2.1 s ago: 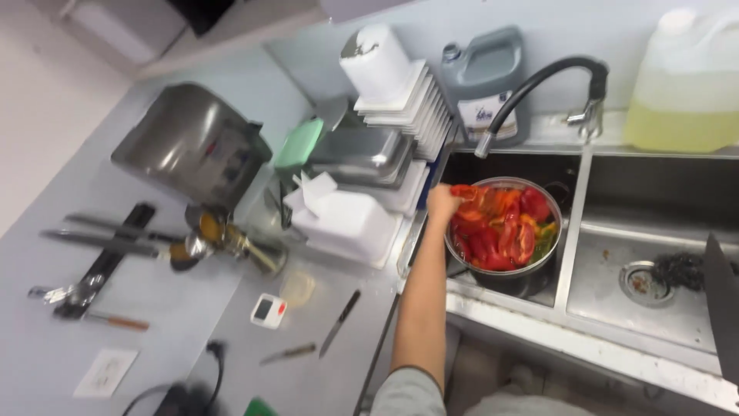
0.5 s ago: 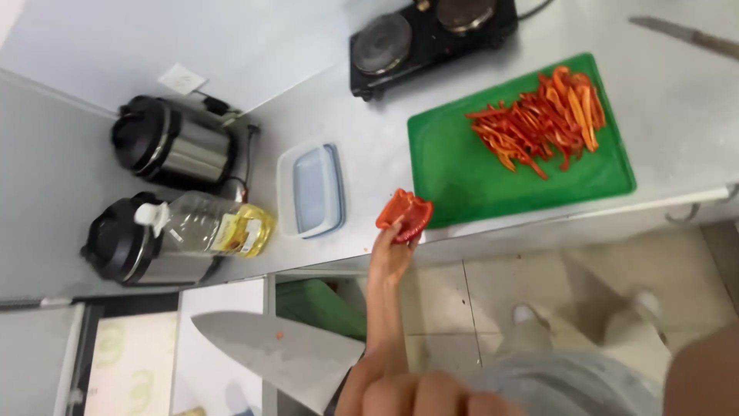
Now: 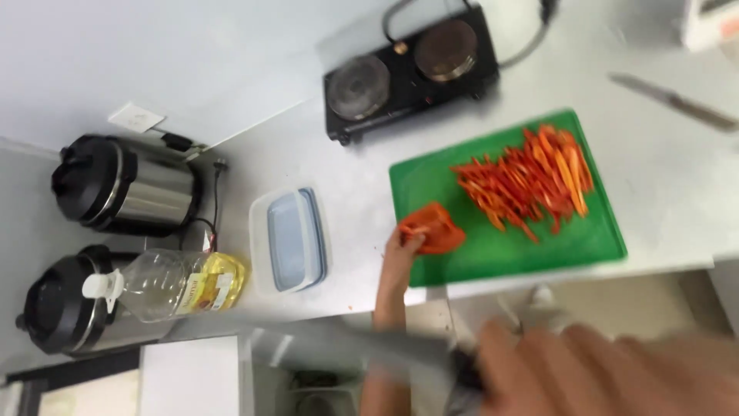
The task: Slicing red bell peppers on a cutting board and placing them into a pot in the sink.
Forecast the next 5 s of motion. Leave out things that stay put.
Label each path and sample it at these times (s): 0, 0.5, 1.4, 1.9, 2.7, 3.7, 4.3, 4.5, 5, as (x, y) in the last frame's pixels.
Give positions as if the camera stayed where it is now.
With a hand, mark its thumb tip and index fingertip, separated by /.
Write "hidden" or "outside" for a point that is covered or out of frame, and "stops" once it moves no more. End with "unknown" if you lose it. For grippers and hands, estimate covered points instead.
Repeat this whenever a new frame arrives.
red bell pepper piece: (432, 230) (450, 234) (449, 227) (453, 227) (450, 226) (453, 229) (457, 225) (459, 222) (452, 226)
black-handled chef's knife: (358, 347) (520, 240) (481, 256) (470, 238) (487, 241) (472, 223) (498, 239) (482, 200) (465, 217)
left hand: (421, 235)/(417, 221) (440, 229)/(427, 212) (446, 247)/(455, 238) (451, 247)/(453, 243) (448, 245)/(457, 236) (454, 250)/(468, 239) (455, 247)/(470, 234) (457, 246)/(468, 232) (455, 249)/(462, 236)
right hand: (519, 330)/(541, 290) (554, 292)/(568, 284) (491, 296)/(510, 292) (481, 280)/(502, 284) (497, 276)/(519, 284) (486, 262)/(509, 272) (508, 276)/(532, 279) (495, 238)/(519, 246) (486, 258)/(512, 263)

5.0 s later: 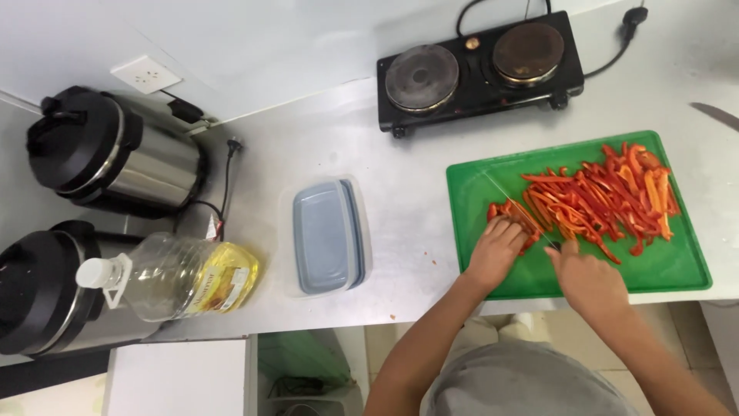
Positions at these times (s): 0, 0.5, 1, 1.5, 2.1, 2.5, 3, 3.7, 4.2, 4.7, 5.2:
black-handled chef's knife: (525, 214) (541, 228) (548, 237) (521, 195) (537, 208) (519, 201) (536, 226) (548, 220) (522, 221) (533, 232) (541, 239)
right hand: (551, 258)/(578, 263) (560, 261)/(585, 266) (563, 268)/(587, 275) (539, 229)/(561, 235) (559, 248)/(584, 257) (542, 235)/(568, 244) (553, 259)/(577, 266) (561, 258)/(587, 265) (540, 256)/(566, 264) (549, 270)/(574, 280) (557, 279)/(582, 291)

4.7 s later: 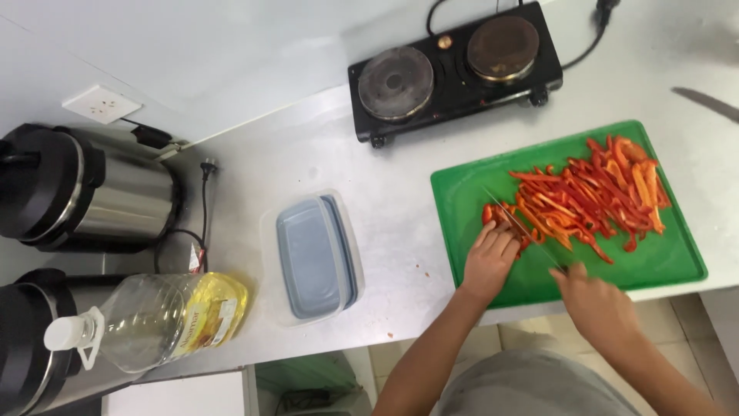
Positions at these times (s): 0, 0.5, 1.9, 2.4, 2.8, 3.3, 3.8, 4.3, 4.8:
black-handled chef's knife: (529, 235) (538, 240) (533, 225) (516, 210) (528, 217) (513, 210) (522, 227) (513, 225) (520, 240)
right hand: (549, 273)/(575, 280) (558, 281)/(585, 290) (548, 264)/(576, 270) (536, 250)/(560, 257) (545, 255)/(570, 260) (534, 252)/(559, 260) (539, 262)/(563, 266) (532, 268)/(557, 274) (533, 276)/(557, 283)

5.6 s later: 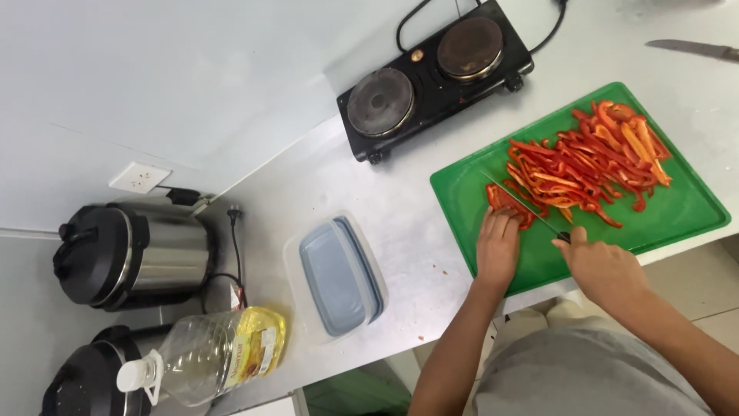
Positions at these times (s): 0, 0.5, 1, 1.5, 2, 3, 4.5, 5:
black-handled chef's knife: (531, 211) (502, 196) (524, 217) (536, 218) (514, 186) (500, 195) (525, 209) (492, 193)
right hand: (555, 247)/(585, 250) (527, 227)/(551, 231) (543, 246)/(570, 251) (557, 248)/(584, 250) (538, 217)/(562, 221) (526, 226)/(551, 229) (554, 239)/(585, 239) (520, 219)/(546, 220)

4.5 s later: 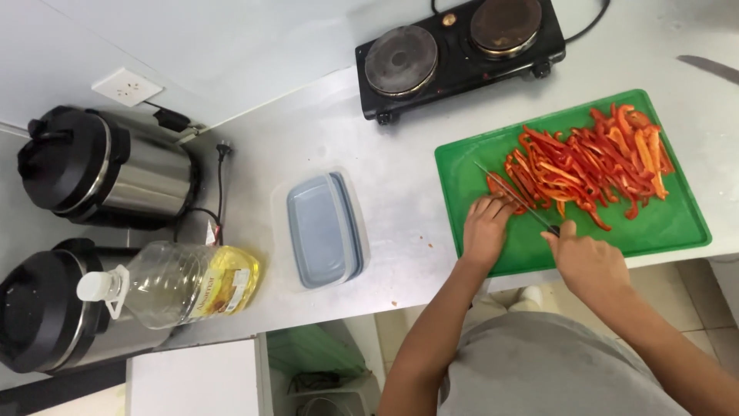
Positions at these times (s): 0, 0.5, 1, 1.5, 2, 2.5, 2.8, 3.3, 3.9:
black-handled chef's knife: (523, 203) (494, 182) (514, 186) (524, 191) (542, 199) (525, 194) (520, 190) (528, 196) (542, 201)
right hand: (545, 237)/(573, 242) (515, 212)/(541, 218) (535, 220)/(562, 222) (549, 228)/(576, 231) (567, 234)/(594, 239) (553, 227)/(582, 230) (548, 227)/(578, 229) (549, 227)/(577, 229) (567, 237)/(595, 240)

